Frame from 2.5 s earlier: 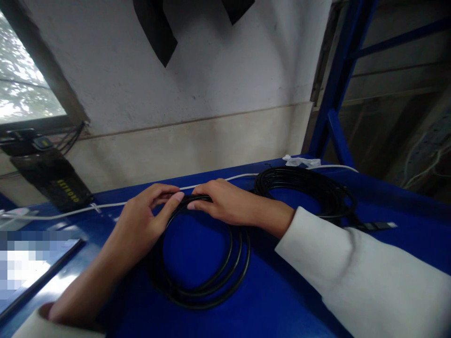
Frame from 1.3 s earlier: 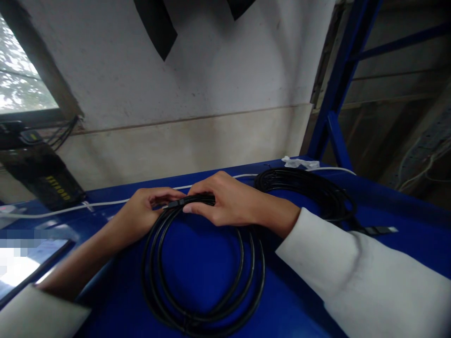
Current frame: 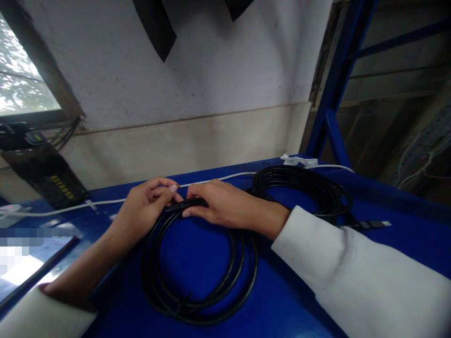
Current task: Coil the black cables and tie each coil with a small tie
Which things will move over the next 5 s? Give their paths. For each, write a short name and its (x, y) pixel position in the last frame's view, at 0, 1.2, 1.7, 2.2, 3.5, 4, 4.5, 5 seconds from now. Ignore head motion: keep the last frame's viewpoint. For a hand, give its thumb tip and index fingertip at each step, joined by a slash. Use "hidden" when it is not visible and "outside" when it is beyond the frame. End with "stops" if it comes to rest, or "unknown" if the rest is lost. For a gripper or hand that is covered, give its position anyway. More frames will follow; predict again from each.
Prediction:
small black cable coil: (199, 261) (193, 258) stops
small black twist tie: (176, 196) (184, 193) (186, 192) (187, 193) (192, 199) stops
left hand: (182, 187)/(178, 189) (191, 187)/(186, 186) (192, 189)/(188, 185) (194, 197)/(196, 189) (192, 199)/(193, 200) (194, 200)/(195, 199) (195, 199)/(195, 195) (196, 201)/(195, 192)
right hand: (183, 216)/(186, 206) (182, 200)/(189, 200) (181, 195)/(190, 202) (185, 194)/(193, 203) (187, 211)/(193, 199) (188, 211)/(191, 198) (190, 210)/(192, 195) (191, 215)/(191, 212)

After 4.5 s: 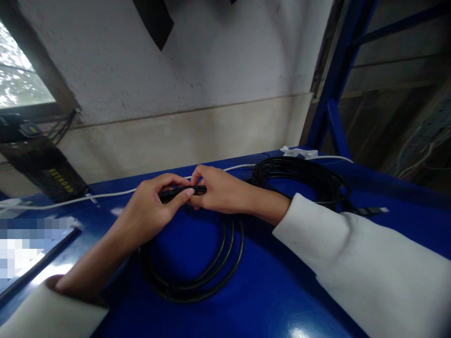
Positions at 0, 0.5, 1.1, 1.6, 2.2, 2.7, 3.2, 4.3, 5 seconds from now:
small black cable coil: (192, 244) (193, 244) (192, 246) (191, 246) (191, 246) (191, 246) (193, 243) (197, 237) (197, 241)
right hand: (190, 201)/(191, 187) (190, 205)/(191, 202) (189, 208)/(188, 198) (187, 202)/(188, 196) (192, 204)/(193, 200) (191, 202)/(193, 199) (189, 192)/(190, 194) (189, 186)/(195, 183) (191, 190)/(193, 187)

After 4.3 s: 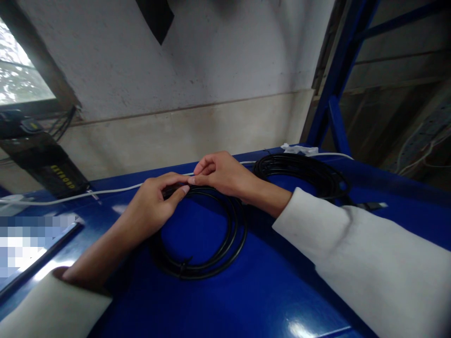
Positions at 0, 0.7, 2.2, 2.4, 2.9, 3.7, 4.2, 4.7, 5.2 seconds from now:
small black cable coil: (199, 232) (198, 236) (198, 240) (199, 239) (199, 241) stops
small black twist tie: (191, 181) (191, 180) (188, 187) (188, 186) (191, 189) (190, 188) (190, 188) (193, 192) (196, 192)
left hand: (192, 187)/(199, 182) (194, 187)/(195, 181) (194, 192)/(192, 194) (194, 189)/(192, 193) (194, 189)/(191, 194) (196, 189)/(193, 191) (193, 187)/(192, 190) (197, 193)/(193, 188) (195, 201)/(191, 197)
right hand: (190, 182)/(196, 179) (192, 186)/(194, 183) (191, 185)/(191, 190) (193, 186)/(193, 188) (195, 195)/(191, 190) (191, 187)/(197, 190) (193, 190)/(195, 194) (200, 191)/(196, 196) (198, 191)/(205, 197)

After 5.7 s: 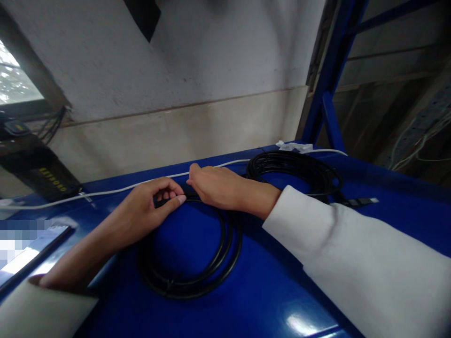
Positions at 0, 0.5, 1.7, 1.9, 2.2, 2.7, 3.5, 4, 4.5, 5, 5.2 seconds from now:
small black twist tie: (187, 189) (185, 188) (181, 189) (181, 189) (180, 187) (181, 187) (178, 190) (175, 194) (180, 191) stops
left hand: (187, 196)/(184, 199) (183, 195)/(178, 199) (186, 191)/(182, 191) (186, 190)/(185, 191) (185, 188)/(185, 191) (185, 188)/(183, 190) stops
right hand: (190, 185)/(193, 181) (190, 181)/(194, 178) (181, 185)/(185, 191) (181, 185)/(185, 191) (181, 182)/(182, 188) (189, 184)/(181, 184) (185, 192)/(179, 190) (178, 195)/(179, 193) (181, 190)/(183, 187) (182, 190)/(183, 187) (180, 193)/(184, 187)

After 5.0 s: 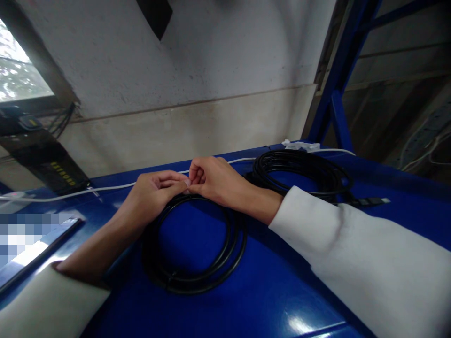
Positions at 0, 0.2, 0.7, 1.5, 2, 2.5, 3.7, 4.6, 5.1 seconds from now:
left hand: (193, 184)/(190, 183) (192, 184)/(189, 183) (190, 184)/(188, 183) (189, 186)/(184, 183) (193, 185)/(187, 184) (192, 187)/(185, 184) (190, 188)/(187, 185) (193, 187)/(186, 183) (195, 197)/(192, 185)
right hand: (190, 186)/(191, 183) (187, 190)/(192, 183) (186, 190)/(193, 191) (190, 191)/(184, 196) (189, 191)/(191, 190) (191, 191)/(192, 191) (188, 190)/(191, 196) (189, 196)/(190, 197) (193, 194)/(189, 197)

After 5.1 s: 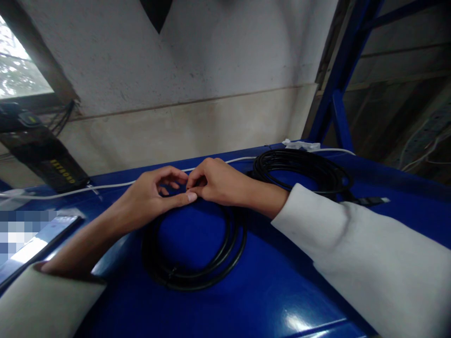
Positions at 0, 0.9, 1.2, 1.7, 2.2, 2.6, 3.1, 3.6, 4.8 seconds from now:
small black cable coil: (195, 240) (195, 238) (198, 241) (197, 262) (259, 213) (335, 117) (299, 173) (295, 184) (209, 209)
thick stack of coiled black cables: (302, 176) (302, 176) (302, 176) (302, 176) (302, 176) (302, 176) (302, 176) (302, 176) (211, 222)
small black twist tie: (188, 191) (187, 195) (187, 195) (183, 206) (212, 150) (277, 97) hidden hidden (200, 172)
left hand: (195, 195)/(193, 183) (186, 194)/(186, 180) (178, 256)/(187, 238) unknown
right hand: (194, 192)/(189, 196) (196, 197)/(194, 202) (195, 196)/(190, 201) (188, 207)/(188, 212) (219, 149)/(215, 157) (283, 99)/(279, 102) (280, 147)/(279, 145) (270, 163)/(272, 153) (201, 179)/(200, 172)

